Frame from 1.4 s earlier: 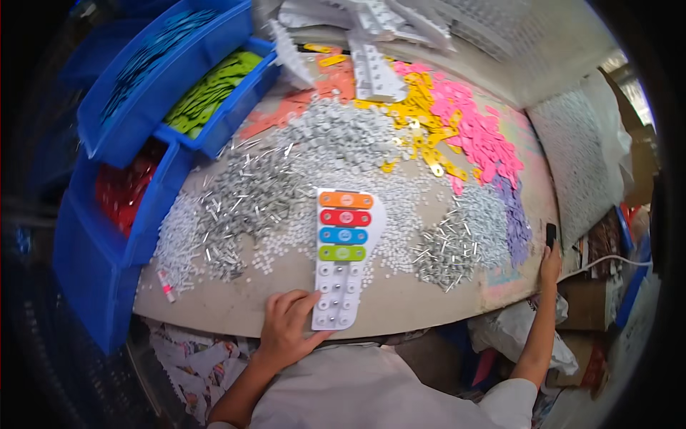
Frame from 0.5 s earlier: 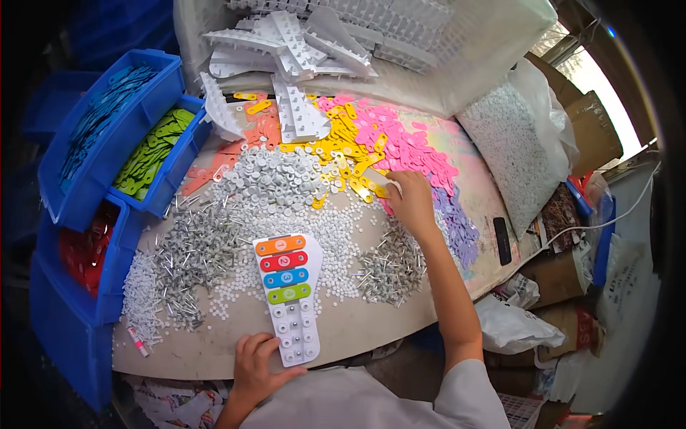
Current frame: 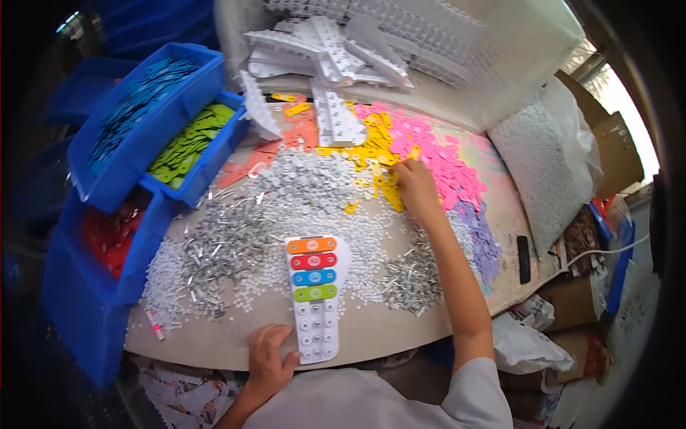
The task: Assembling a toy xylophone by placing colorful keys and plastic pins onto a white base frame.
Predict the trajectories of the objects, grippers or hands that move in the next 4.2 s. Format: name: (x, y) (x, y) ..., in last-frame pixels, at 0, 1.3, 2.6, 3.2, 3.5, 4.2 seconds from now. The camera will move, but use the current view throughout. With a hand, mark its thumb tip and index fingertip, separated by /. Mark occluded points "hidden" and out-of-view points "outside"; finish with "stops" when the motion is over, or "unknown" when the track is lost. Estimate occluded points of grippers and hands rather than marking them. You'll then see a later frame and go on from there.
yellow xylophone key: hidden (378, 284) (321, 324) stops
salmon xylophone key: hidden (264, 198) (323, 309) stops
left hand: (301, 350)/(287, 330) (259, 198)/(260, 201) (316, 310)/(309, 305) (311, 308)/(302, 295) (267, 324)/(259, 314) (260, 320)/(254, 311)
right hand: (400, 181)/(395, 171) (380, 293)/(383, 284) (322, 320)/(347, 296) outside (416, 269)/(417, 269) (453, 197)/(459, 199)

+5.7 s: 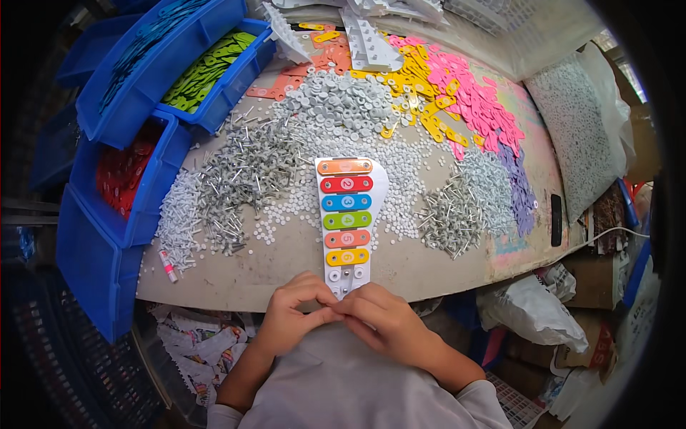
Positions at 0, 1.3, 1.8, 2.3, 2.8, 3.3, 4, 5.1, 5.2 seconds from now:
purple xylophone key: hidden hidden (527, 223) (467, 242) (346, 327) (344, 293) stops
left hand: (341, 317)/(335, 309) (300, 274)/(289, 254) (294, 267)/(290, 252) (301, 272)/(295, 257) (348, 332)/(333, 327) (329, 291)/(314, 281) (272, 265)/(269, 264) (206, 253)/(200, 250) (208, 250)/(203, 247)
right hand: (347, 321)/(338, 306) (503, 226)/(504, 226) (524, 228)/(525, 229) (476, 244)/(470, 240) (354, 319)/(353, 307) (353, 292)/(359, 287) (482, 237)/(482, 236) (410, 245)/(410, 244) (410, 234)/(410, 234)

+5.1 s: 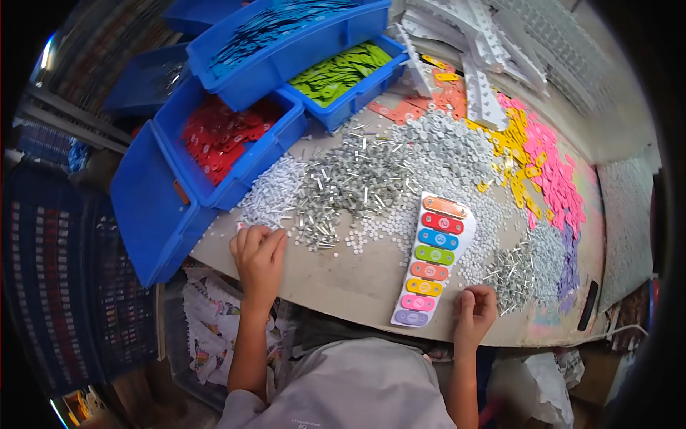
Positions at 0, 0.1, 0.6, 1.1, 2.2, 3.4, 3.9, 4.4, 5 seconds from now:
white plastic pin: hidden hidden (301, 234) (424, 202) hidden (429, 202) stops
white plastic pin: hidden hidden hidden hidden hidden hidden (523, 271) (460, 227) (455, 224)
left hand: (285, 240)/(281, 235) (287, 238)/(283, 233) (293, 236)/(294, 228) (416, 196)/(417, 196) (431, 199)/(415, 204) (287, 197)/(286, 194) (294, 189)/(288, 187) (356, 205)/(353, 206) (423, 218)/(422, 215)
right hand: (469, 291)/(469, 290) (473, 281)/(473, 281) (461, 211)/(460, 214) (454, 207)/(457, 214) (450, 210)/(463, 224) (545, 265)/(547, 264) (518, 248)/(519, 236) (464, 225)/(459, 227) (452, 223)/(463, 220)

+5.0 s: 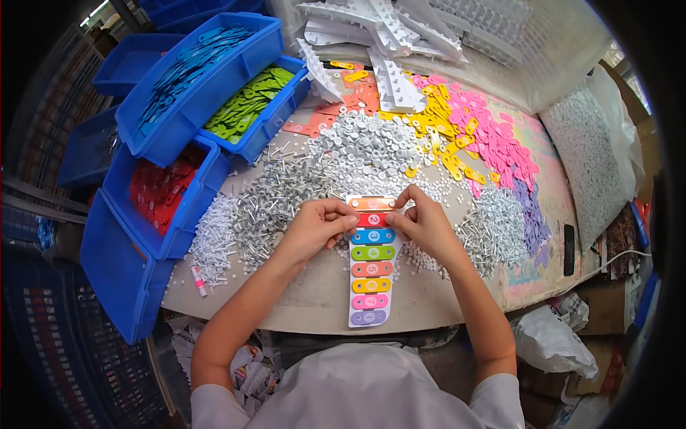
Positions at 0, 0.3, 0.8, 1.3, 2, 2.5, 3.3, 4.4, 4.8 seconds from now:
white plastic pin: hidden hidden hidden hidden (233, 210) (353, 235) hidden (358, 236) (358, 236)
white plastic pin: hidden hidden hidden hidden hidden (412, 239) (387, 235) stops
left hand: (356, 220)/(356, 218) (362, 216)/(348, 206) (367, 216)/(352, 213) (250, 191)/(248, 187) (242, 206)/(239, 204) (347, 236)/(349, 232) (359, 234)/(349, 221) (260, 207)/(258, 205) (231, 218)/(236, 212)
right hand: (389, 216)/(400, 211) (389, 218)/(403, 204) (387, 223)/(401, 211) (493, 217)/(497, 212) (509, 233)/(510, 233) (409, 233)/(412, 242) (392, 232)/(409, 211) (495, 222)/(500, 216) (504, 239)/(506, 234)

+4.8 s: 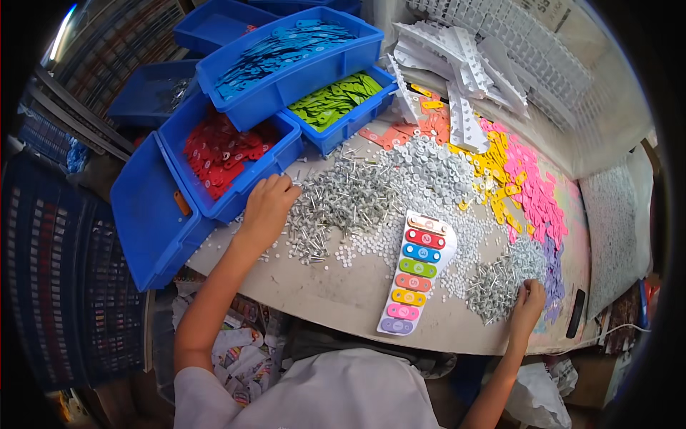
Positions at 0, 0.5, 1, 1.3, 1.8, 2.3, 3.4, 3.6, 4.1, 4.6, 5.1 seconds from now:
white plastic pin: hidden hidden (392, 267) (402, 264) hidden hidden (405, 264) stops
white plastic pin: hidden hidden (447, 265) (438, 269) (433, 269) hidden (432, 270) stops
left hand: (288, 200)/(295, 196) (315, 224)/(322, 219) (384, 270)/(391, 264) (398, 264)/(402, 262) (402, 264)/(394, 247) (413, 265)/(412, 249) (301, 188)/(294, 188) (325, 217)/(324, 212) (356, 274)/(357, 267) (383, 278)/(385, 275) (397, 279)/(390, 259)
right hand: (524, 288)/(527, 284) (535, 288)/(537, 278) (449, 267)/(454, 264) (436, 274)/(440, 272) (433, 272)/(440, 277) (430, 270)/(430, 274) (525, 293)/(528, 287) (527, 293)/(528, 292) (516, 289)/(516, 287) (432, 291)/(428, 288) (424, 284)/(427, 290)

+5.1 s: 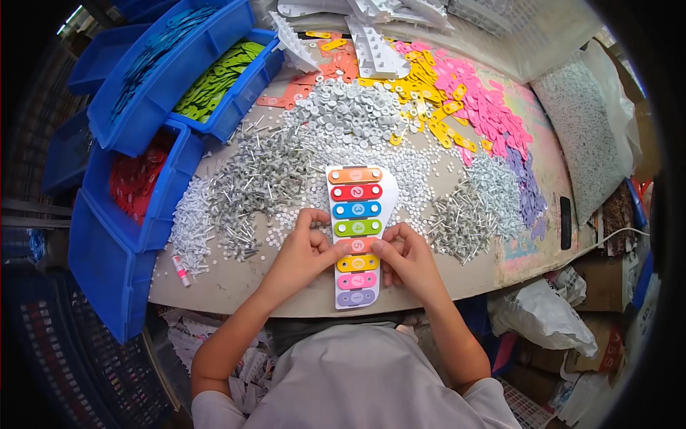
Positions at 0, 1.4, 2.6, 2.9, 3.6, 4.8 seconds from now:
white plastic pin: hidden hidden (307, 265) (344, 264) hidden (352, 260)
white plastic pin: hidden hidden (380, 252) (375, 258) hidden (395, 248)
left hand: (343, 245)/(332, 224) (273, 261)/(272, 255) (304, 267)/(303, 262) (339, 267)/(342, 264) (350, 266)/(331, 242) (219, 237)/(215, 232)
right hand: (375, 242)/(383, 245) (508, 228)/(508, 232) (382, 260)/(391, 256) (374, 265)/(383, 262) (373, 262)/(384, 263) (501, 226)/(506, 216)

